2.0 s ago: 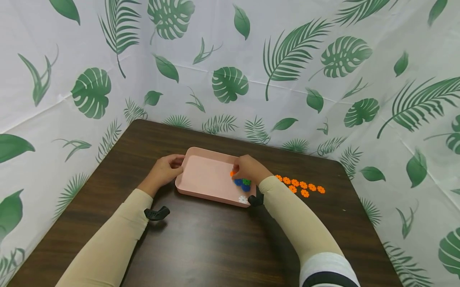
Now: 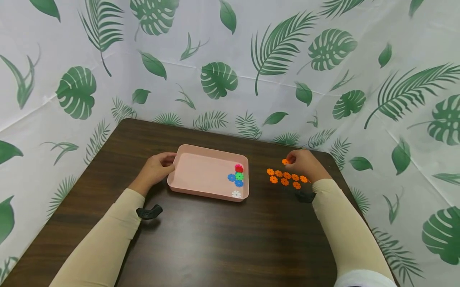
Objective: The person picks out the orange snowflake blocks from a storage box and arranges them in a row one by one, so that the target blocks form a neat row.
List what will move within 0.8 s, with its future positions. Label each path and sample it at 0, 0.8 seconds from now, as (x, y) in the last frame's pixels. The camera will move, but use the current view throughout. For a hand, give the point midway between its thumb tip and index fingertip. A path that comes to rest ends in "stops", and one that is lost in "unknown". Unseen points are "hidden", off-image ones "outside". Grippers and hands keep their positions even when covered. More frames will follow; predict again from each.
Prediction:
orange snowflake block: (285, 162) (307, 187)
right hand: (288, 164) (310, 189)

